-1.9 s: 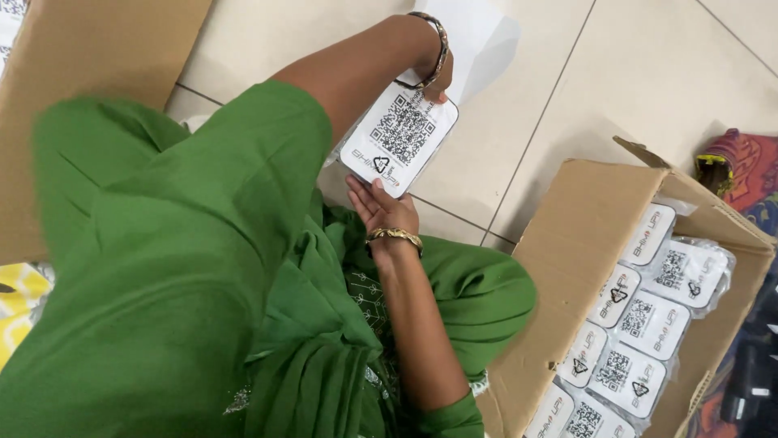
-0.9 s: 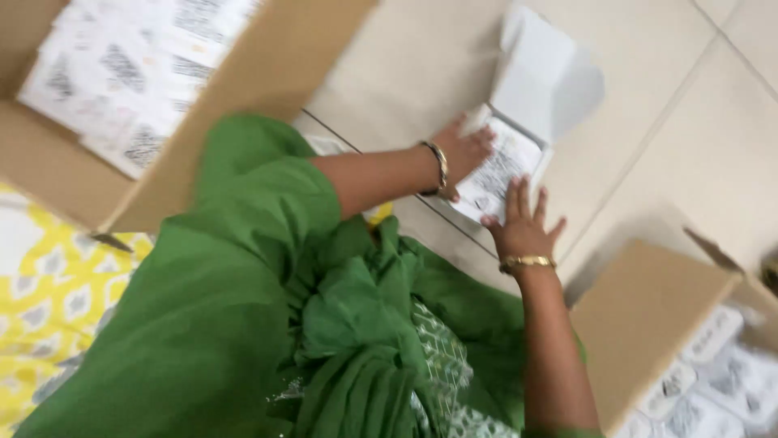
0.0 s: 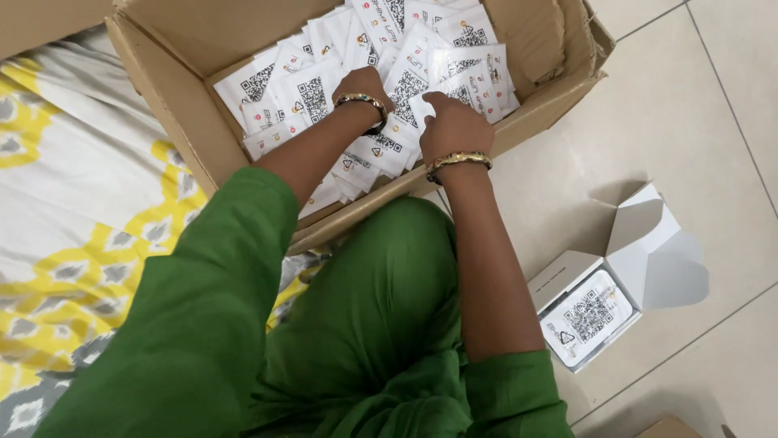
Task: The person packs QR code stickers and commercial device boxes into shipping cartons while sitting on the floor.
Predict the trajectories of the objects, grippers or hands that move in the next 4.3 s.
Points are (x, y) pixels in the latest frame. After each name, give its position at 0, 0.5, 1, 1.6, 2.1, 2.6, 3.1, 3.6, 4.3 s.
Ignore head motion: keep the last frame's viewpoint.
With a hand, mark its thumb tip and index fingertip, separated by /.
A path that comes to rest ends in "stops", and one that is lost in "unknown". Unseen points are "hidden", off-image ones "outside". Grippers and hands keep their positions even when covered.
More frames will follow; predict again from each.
white JioVoiceBox product box: (602, 292) (602, 292) (602, 292) (602, 292) (600, 312) (603, 322) (601, 327) (562, 317) (566, 296)
QR code sticker packet: (413, 91) (571, 180) (652, 346) (626, 332) (622, 342) (622, 342) (622, 342) hidden hidden
left hand: (392, 109)/(369, 87) (524, 126)/(526, 125) (600, 314)/(643, 278) (536, 334)/(563, 296) (535, 338)/(559, 303) (559, 313)/(627, 274) (559, 315)/(615, 276) (529, 282)/(560, 291) (509, 320)/(499, 314)
right hand: (429, 121)/(427, 99) (564, 182)/(582, 159) (621, 349)/(617, 347) (614, 334)/(623, 334) (725, 347)/(676, 305) (632, 352)/(649, 328) (631, 352)/(649, 328) (604, 394)/(585, 342) (549, 357)/(548, 338)

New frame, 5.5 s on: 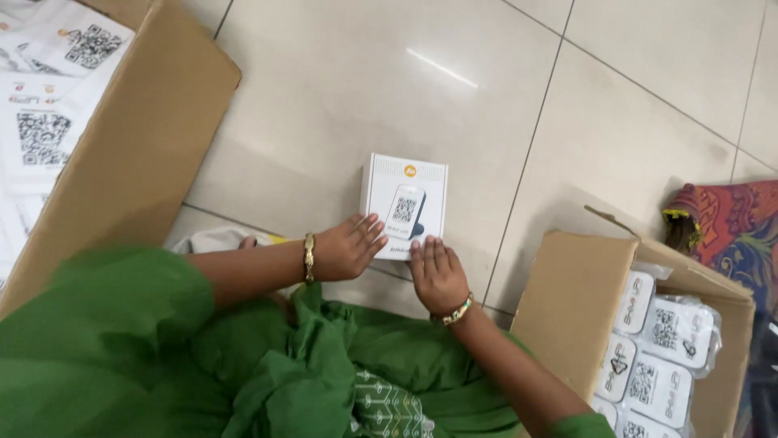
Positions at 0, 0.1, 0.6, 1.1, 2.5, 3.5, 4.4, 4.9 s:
white JioVoiceBox product box: hidden hidden hidden outside outside (414, 196) (424, 175) (425, 185)
left hand: (366, 254)/(379, 233) (368, 243)/(382, 224) (399, 133)/(406, 102) outside outside (402, 217)/(373, 191) (407, 275)/(425, 257) (421, 235)/(428, 222)
right hand: (411, 259)/(418, 241) (418, 249)/(421, 232) (426, 182)/(423, 162) (267, 244)/(265, 210) outside (442, 232)/(431, 235) (467, 230)/(461, 225) (465, 245)/(460, 242)

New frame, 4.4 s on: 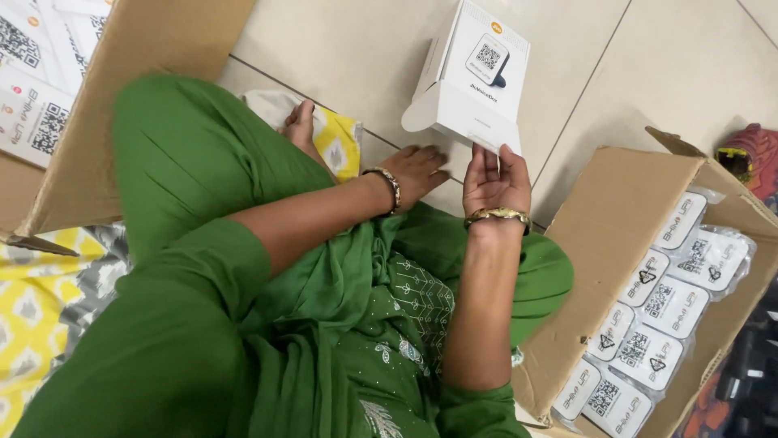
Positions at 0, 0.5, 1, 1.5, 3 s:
white JioVoiceBox product box: (477, 75) (471, 89) (469, 91) (455, 80) (494, 68)
left hand: (424, 189)/(446, 174) (447, 149)/(456, 137) (430, 166)/(445, 146) (431, 160)/(434, 155) (449, 168)/(441, 131)
right hand: (506, 149)/(498, 143) (501, 165)/(493, 161) (629, 86)/(602, 79) (447, 114)/(461, 80) (493, 217)/(495, 188)

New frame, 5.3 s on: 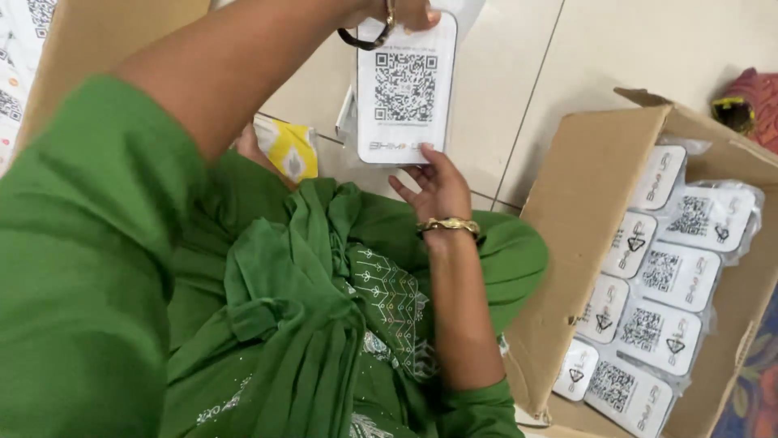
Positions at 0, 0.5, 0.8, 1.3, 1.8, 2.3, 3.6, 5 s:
white JioVoiceBox product box: (407, 73) (407, 73) (407, 73) (407, 73) (407, 73) (407, 73) (407, 73) (440, 89)
QR code sticker packet: hidden hidden hidden hidden hidden outside (393, 110) (426, 121)
right hand: (429, 151)/(421, 151) (398, 135)/(392, 144) (406, 137)/(453, 122) (409, 144)/(434, 78) (192, 22)/outside outside (440, 130)/(447, 132) (498, 98)/(498, 63)

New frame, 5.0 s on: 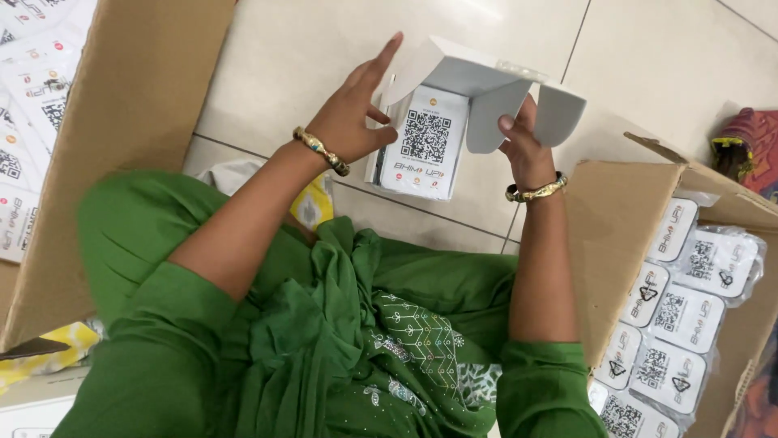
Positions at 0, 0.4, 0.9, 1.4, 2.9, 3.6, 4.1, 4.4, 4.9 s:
white JioVoiceBox product box: (447, 116) (452, 131) (439, 145) (418, 133) (409, 124) (421, 129) outside hidden hidden
left hand: (392, 136)/(398, 39) (406, 155)/(431, 66) (368, 143)/(415, 99) (387, 181)/(355, 121) (366, 169)/(381, 145) (372, 186)/(399, 173) outside (388, 66)/(394, 30) outside
right hand: (504, 120)/(502, 87) (504, 142)/(506, 100) (482, 170)/(490, 117) (436, 190)/(461, 170) (413, 184)/(427, 153) (417, 195)/(405, 174) (498, 35)/(496, 0) (474, 127)/(471, 108) (403, 125)/(407, 93)

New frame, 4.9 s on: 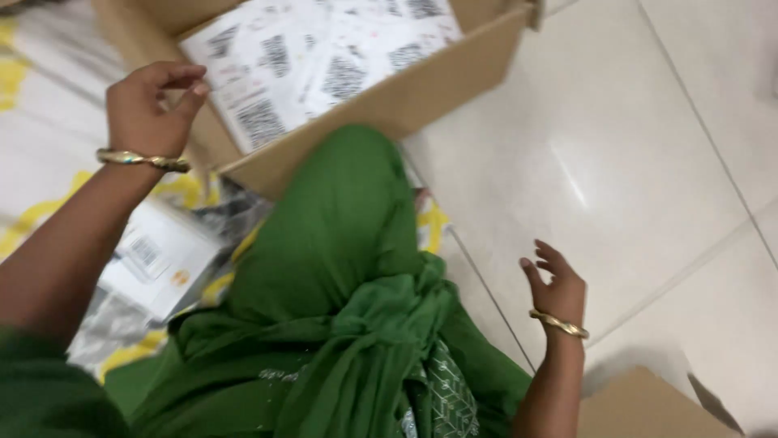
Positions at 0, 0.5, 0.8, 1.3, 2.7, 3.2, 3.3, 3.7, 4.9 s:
white JioVoiceBox product box: (156, 258) (170, 260) (157, 265) (150, 193) (536, 269) (539, 261) (543, 262) (554, 268) (537, 272)
left hand: (205, 93)/(202, 75) (103, 260)/(73, 272) (126, 285)/(152, 283) (89, 229)/(78, 165) (528, 254)/(514, 234) (453, 296)/(452, 289) (455, 321)/(460, 317) (495, 313)/(524, 289) (486, 320)/(492, 306)
right hand: (522, 260)/(537, 241) (179, 219)/(191, 186) (185, 271)/(194, 241) (205, 261)/(258, 180) (530, 304)/(497, 306) (541, 316)/(532, 316) (550, 314)/(542, 314) (633, 303)/(624, 301) (510, 292)/(537, 259)

